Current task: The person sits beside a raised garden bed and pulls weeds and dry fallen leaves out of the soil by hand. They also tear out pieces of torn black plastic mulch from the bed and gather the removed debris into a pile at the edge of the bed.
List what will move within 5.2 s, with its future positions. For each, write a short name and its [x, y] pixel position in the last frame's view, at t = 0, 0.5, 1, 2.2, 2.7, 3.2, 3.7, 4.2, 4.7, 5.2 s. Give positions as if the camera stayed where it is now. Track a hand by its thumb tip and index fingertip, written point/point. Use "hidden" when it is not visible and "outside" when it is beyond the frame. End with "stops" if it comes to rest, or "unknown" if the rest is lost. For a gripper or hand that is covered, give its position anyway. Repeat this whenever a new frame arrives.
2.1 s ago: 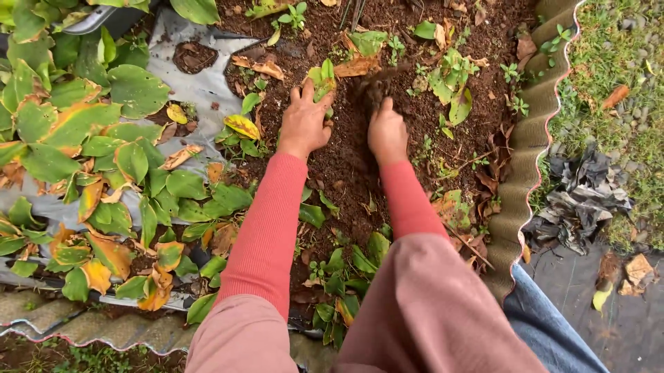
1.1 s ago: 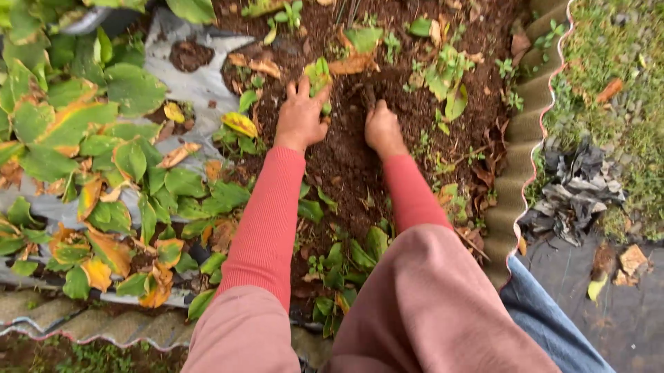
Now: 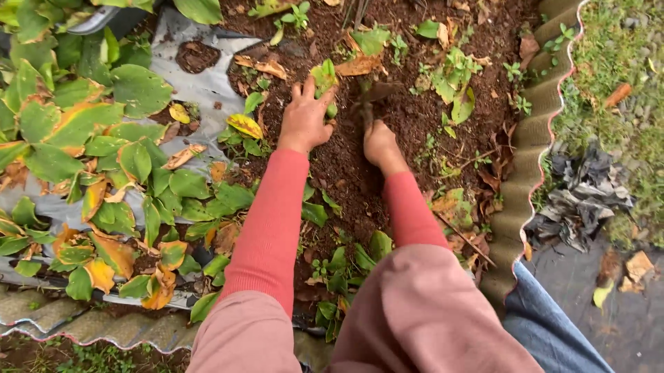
small hand hoe with wooden handle: [367, 108] [364, 112] [443, 124] [477, 78] [477, 78] [477, 78] [477, 78] [477, 78] [473, 89] [383, 71]
leafy plant with root clump: [325, 81] [325, 81] [325, 81] [322, 108] [323, 92] [324, 92] [331, 93] [341, 93] [353, 101] [353, 101]
left hand: [326, 132]/[334, 90] [326, 130]/[332, 88] [321, 104]/[301, 72] [319, 109]/[322, 116] [314, 102]/[305, 91] [315, 103]/[305, 91] [320, 105]/[310, 93] [334, 135]/[320, 102] [361, 141]/[361, 97] [383, 154]/[364, 112]
right hand: [370, 125]/[373, 129] [365, 126]/[369, 131] [448, 141]/[443, 141] [335, 138]/[341, 112] [328, 116]/[358, 94] [327, 112]/[362, 91] [328, 108]/[343, 96] [347, 120]/[359, 100] [480, 96]/[487, 95] [385, 76]/[374, 77]

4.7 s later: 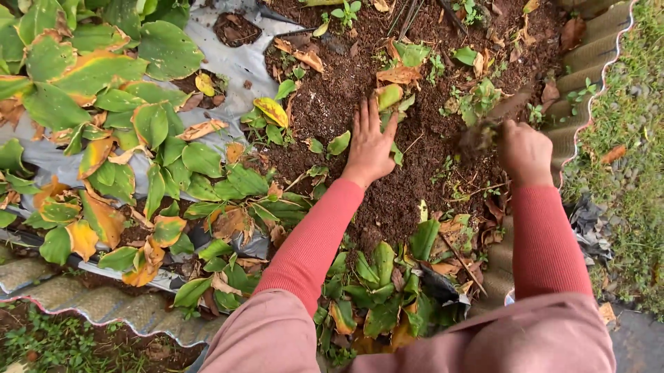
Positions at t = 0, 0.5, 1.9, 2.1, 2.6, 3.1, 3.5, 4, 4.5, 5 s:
small hand hoe with wooden handle: [498, 122] [428, 87] [358, 123] [386, 150] [361, 135] [356, 110] [413, 163] [375, 145] [504, 156] [524, 154]
left hand: [384, 151]/[393, 108] [403, 167]/[393, 123] [410, 242]/[417, 222] [382, 291]/[392, 263] [313, 296]/[331, 251] [307, 281]/[328, 242] [303, 281]/[324, 243] [314, 256]/[327, 224] [360, 115]/[347, 99] [358, 115]/[346, 108]
right hand: [503, 131]/[510, 131] [429, 93]/[417, 91] [363, 134]/[368, 125] [386, 154]/[391, 154] [364, 142]/[368, 135] [359, 125]/[363, 120] [408, 171]/[413, 174] [380, 158]/[384, 154] [445, 143]/[447, 132] [386, 106]/[386, 106]

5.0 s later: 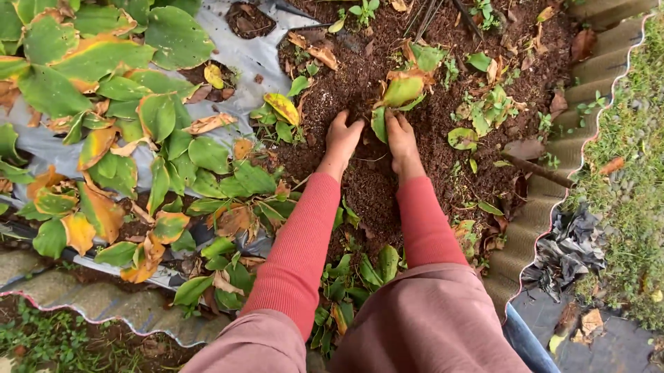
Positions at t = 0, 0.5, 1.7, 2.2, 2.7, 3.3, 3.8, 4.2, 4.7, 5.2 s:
leafy plant with root clump: [388, 106] [380, 106] [380, 104] [378, 106] [382, 108] [382, 119] [456, 190] [417, 351] outside outside
left hand: [360, 120]/[347, 111] [351, 113]/[341, 108] [342, 109]/[340, 109] [341, 112]/[341, 113] [348, 111]/[347, 113] [356, 117]/[347, 124] [431, 158]/[382, 132] [378, 280]/[390, 271] outside/[392, 338] [261, 339]/[308, 294]
right hand: [389, 112]/[388, 110] [375, 113]/[390, 107] [373, 108]/[375, 100] [360, 110]/[374, 113] [370, 115]/[378, 118] [375, 126]/[377, 131] [467, 163]/[469, 139] [453, 281]/[442, 275] outside [456, 371]/[455, 330]

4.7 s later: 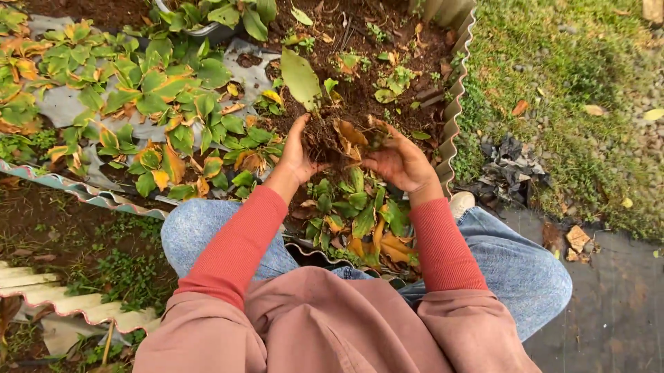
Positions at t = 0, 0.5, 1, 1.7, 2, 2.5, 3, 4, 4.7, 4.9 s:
leafy plant with root clump: [327, 137] [287, 136] [289, 136] [331, 148] [349, 144] [349, 141] [348, 147] [321, 133] [328, 132] [320, 126]
dry yellow-brown leaf: hidden hidden hidden hidden [337, 125] [338, 148] [338, 151] [317, 121] [401, 66] [361, 88]
left hand: [303, 114]/[329, 119] [268, 118]/[291, 120] [271, 126]/[282, 126] [320, 144]/[318, 140] [324, 136]/[325, 132] [326, 150]/[326, 135] [330, 154]/[335, 144] [315, 128]/[320, 125] [317, 128]/[319, 127] [301, 127]/[314, 129]
right hand: [396, 135]/[376, 122] [369, 137]/[367, 124] [367, 138]/[372, 125] [340, 153]/[338, 138] [369, 145]/[367, 142] [364, 130]/[363, 123] [366, 134]/[364, 127] [329, 128]/[331, 111] [386, 86]/[384, 84] [379, 101]/[378, 92]

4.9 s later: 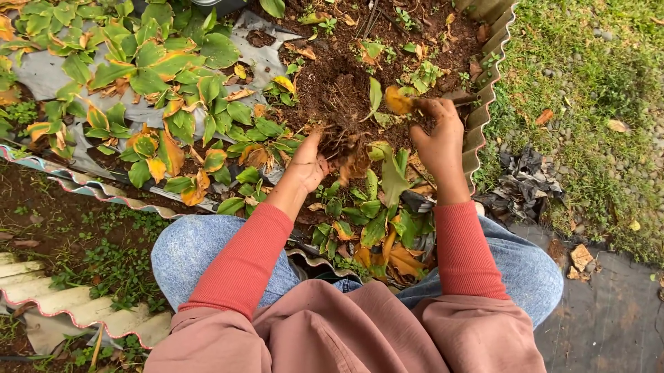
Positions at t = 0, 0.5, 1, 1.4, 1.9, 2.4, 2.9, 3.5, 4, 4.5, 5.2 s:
leafy plant with root clump: [340, 131] [341, 136] [353, 133] [340, 142] [330, 153] [297, 127] [283, 112] [340, 120] [344, 127] [349, 131] [342, 122]
left hand: [320, 130]/[333, 132] [320, 124]/[345, 129] [341, 135]/[344, 118] [332, 140]/[331, 142] [322, 136]/[325, 148] [269, 111]/[266, 140] [260, 89]/[267, 113] [319, 118]/[317, 119] [336, 134]/[327, 116] [329, 129]/[323, 119] [338, 136]/[332, 105]
right hand: [418, 118]/[418, 107] [359, 155]/[357, 130] [365, 159]/[360, 142] [410, 120]/[407, 117] [336, 154]/[336, 141] [329, 124]/[324, 127] [263, 67]/[263, 78] [351, 141]/[357, 115] [355, 139]/[355, 118] [357, 141]/[360, 117] [360, 141]/[362, 125]

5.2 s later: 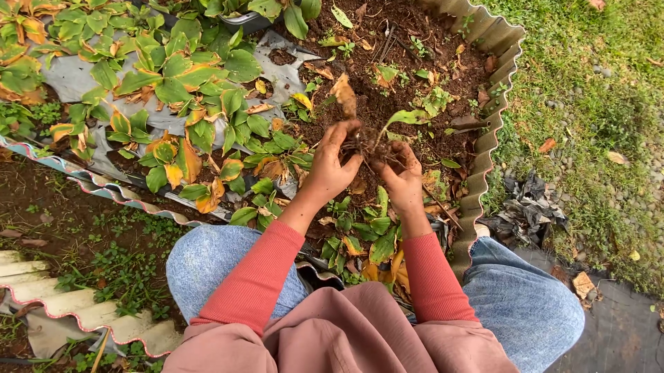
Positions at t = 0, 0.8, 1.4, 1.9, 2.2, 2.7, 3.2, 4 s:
leafy plant with root clump: [365, 143] [361, 152] [363, 149] [364, 155] [354, 153] [354, 149] [359, 161] [357, 157]
left hand: [361, 156]/[357, 126] [355, 157]/[343, 139] [360, 163]/[357, 139] [361, 159]/[357, 150] [343, 152]/[339, 148] [352, 156]/[349, 151] [361, 174]/[346, 145] [346, 177]/[344, 149]
right hand: [380, 162]/[383, 147] [380, 159]/[383, 149] [373, 164]/[370, 145] [387, 147]/[383, 138] [379, 155]/[368, 151] [368, 158]/[367, 139] [373, 151]/[373, 142] [372, 155]/[372, 148]

